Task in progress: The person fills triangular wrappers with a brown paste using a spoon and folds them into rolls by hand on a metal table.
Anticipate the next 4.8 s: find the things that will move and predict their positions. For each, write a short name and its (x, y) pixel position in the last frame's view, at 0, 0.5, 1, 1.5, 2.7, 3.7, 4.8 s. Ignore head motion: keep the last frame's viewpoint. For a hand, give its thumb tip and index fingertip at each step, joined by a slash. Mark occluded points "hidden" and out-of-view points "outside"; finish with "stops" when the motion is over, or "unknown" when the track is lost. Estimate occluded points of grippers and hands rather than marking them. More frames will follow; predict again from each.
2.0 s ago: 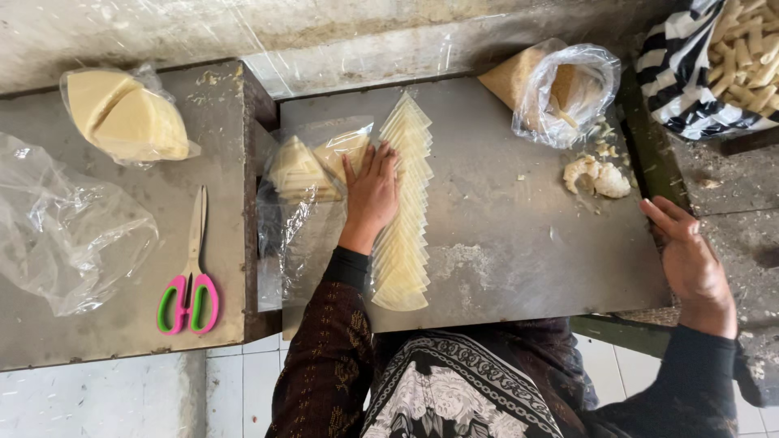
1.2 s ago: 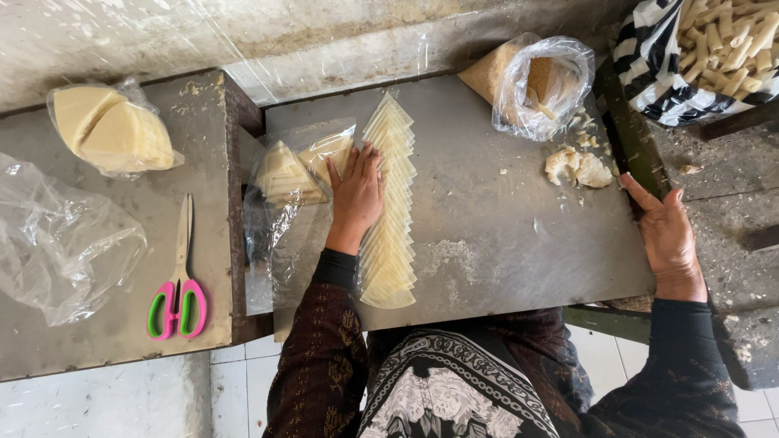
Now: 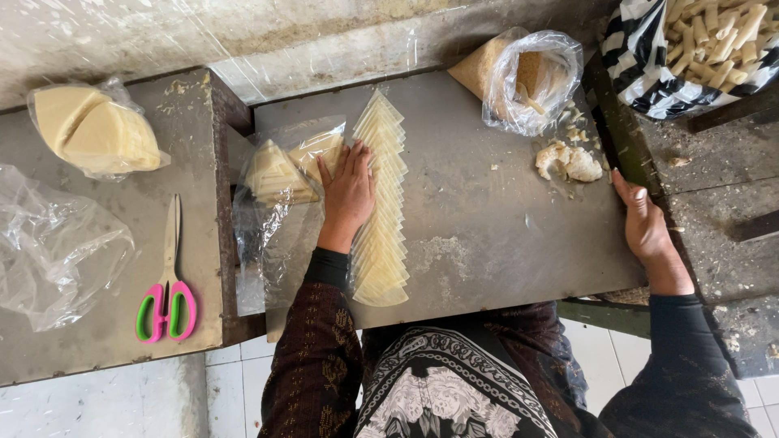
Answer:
left hand: (371, 171)/(367, 150) (372, 172)/(367, 149) (371, 170)/(367, 149) (368, 170)/(365, 145) (359, 231)/(354, 216) (363, 220)/(351, 216) (376, 236)/(368, 233)
right hand: (642, 190)/(616, 171) (596, 198)/(626, 179) (576, 209)/(617, 198) (554, 218)/(565, 213) (427, 275)/(422, 260) stops

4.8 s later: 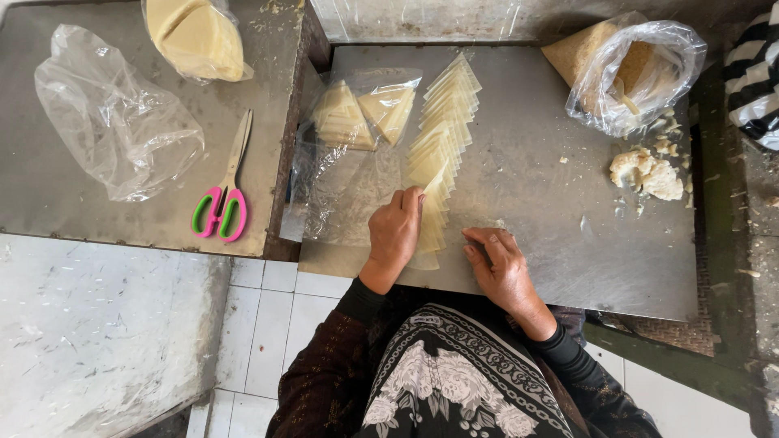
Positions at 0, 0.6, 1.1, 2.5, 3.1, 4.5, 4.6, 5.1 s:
fanned bunch of triangular wrappers: (430, 225) (425, 215) (540, 108) (522, 101) (517, 100) stops
thin triangular wrapper: hidden hidden hidden hidden (513, 122) (547, 79) (549, 93) (503, 189)
left hand: (423, 199)/(417, 193) (433, 177)/(432, 175) (557, 63)/(550, 66) (447, 151)/(455, 135) (454, 170)/(462, 158) (512, 158)/(510, 134) (508, 153)/(508, 132) (483, 194)/(483, 182)
right hand: (469, 247)/(469, 231) (518, 247)/(517, 235) (536, 250)/(534, 241) (526, 155)/(515, 137) (533, 132)/(538, 117) (571, 69)/(587, 45) (572, 83)/(589, 62) (520, 204)/(522, 185)

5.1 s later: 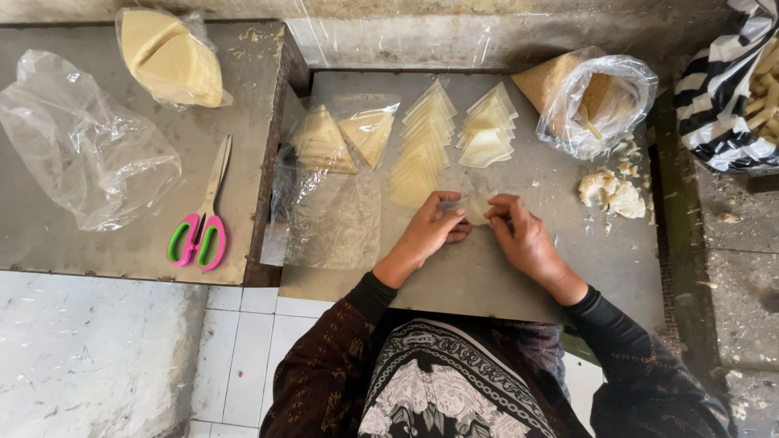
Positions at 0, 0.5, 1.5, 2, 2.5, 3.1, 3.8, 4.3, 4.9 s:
thin triangular wrapper: (478, 206) (474, 230) (474, 230) (474, 230) (474, 230) (474, 230) (474, 230) (469, 235) (469, 234)
small pale spoon: (590, 127) (590, 127) (590, 127) (590, 127) (590, 127) (601, 102) (542, 199) (478, 242) (469, 235)
left hand: (460, 210)/(460, 199) (454, 229)/(455, 220) (461, 232)/(457, 226) (460, 230)/(454, 224) (454, 233)/(451, 223) stops
right hand: (495, 219)/(496, 201) (559, 185)/(560, 177) (599, 89)/(600, 80) (621, 79)/(621, 80) (634, 107)/(629, 106) (633, 109)/(620, 109) (584, 202)/(577, 198) (517, 242)/(508, 233) (523, 245)/(506, 232)

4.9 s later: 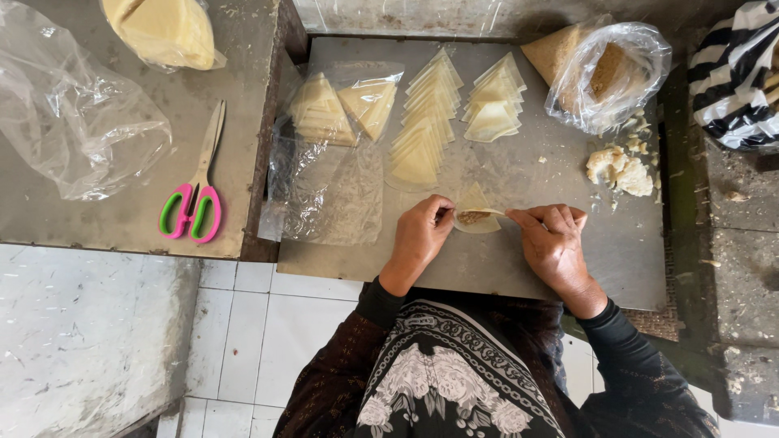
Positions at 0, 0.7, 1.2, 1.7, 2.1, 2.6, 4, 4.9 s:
small pale spoon: (487, 212) (491, 210) (499, 209) (496, 209) (496, 210) (608, 131) (619, 98) (619, 98)
right hand: (528, 226)/(512, 211) (530, 225)/(517, 214) (533, 220)/(524, 211) (534, 227)/(521, 214) (533, 228)/(522, 216) (647, 150)/(644, 146) (558, 221)/(556, 218) (493, 226)/(489, 214)

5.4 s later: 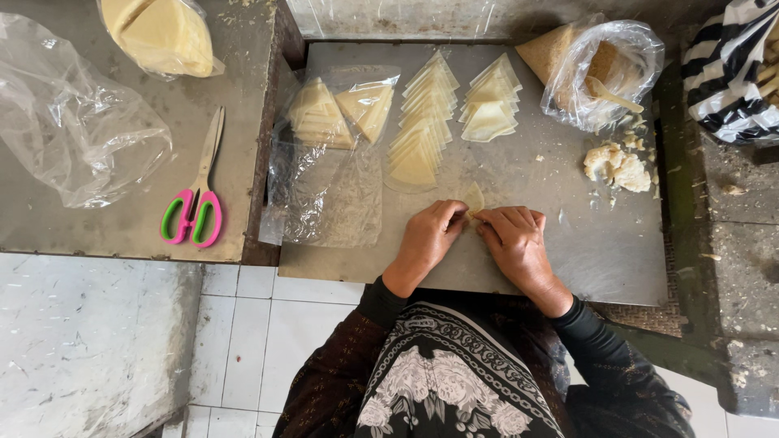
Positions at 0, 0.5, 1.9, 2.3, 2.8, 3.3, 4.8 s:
left hand: (465, 220)/(464, 208) (465, 224)/(466, 217) (467, 212)/(467, 205) (466, 210)/(463, 201) (466, 211)/(463, 208) (466, 207)/(464, 201) (462, 196)/(460, 193)
right hand: (480, 227)/(480, 215) (482, 236)/(479, 219) (482, 212)/(479, 202) (483, 220)/(478, 210) (479, 216)/(478, 203) (479, 212)/(477, 206) (477, 202)/(478, 193)

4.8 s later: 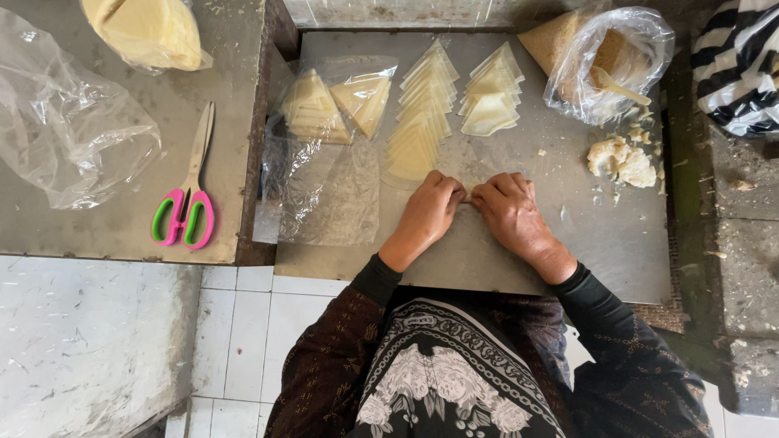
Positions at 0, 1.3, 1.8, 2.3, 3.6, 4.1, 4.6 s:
thin triangular wrapper: (469, 197) (474, 177) (535, 164) hidden hidden hidden hidden
thin triangular wrapper: hidden hidden hidden (485, 108) (509, 76) (522, 103) (512, 143)
left hand: (461, 195)/(458, 192) (463, 183)/(464, 172) (456, 183)/(454, 168) (468, 143)/(463, 136) (478, 142)/(474, 125) (469, 137)/(476, 116) (463, 133)/(471, 111)
right hand: (477, 202)/(477, 193) (481, 189)/(478, 167) (549, 174)/(553, 160) (746, 48)/(744, 55) (532, 71)/(534, 56) (546, 101)/(552, 85) (530, 132)/(531, 115)

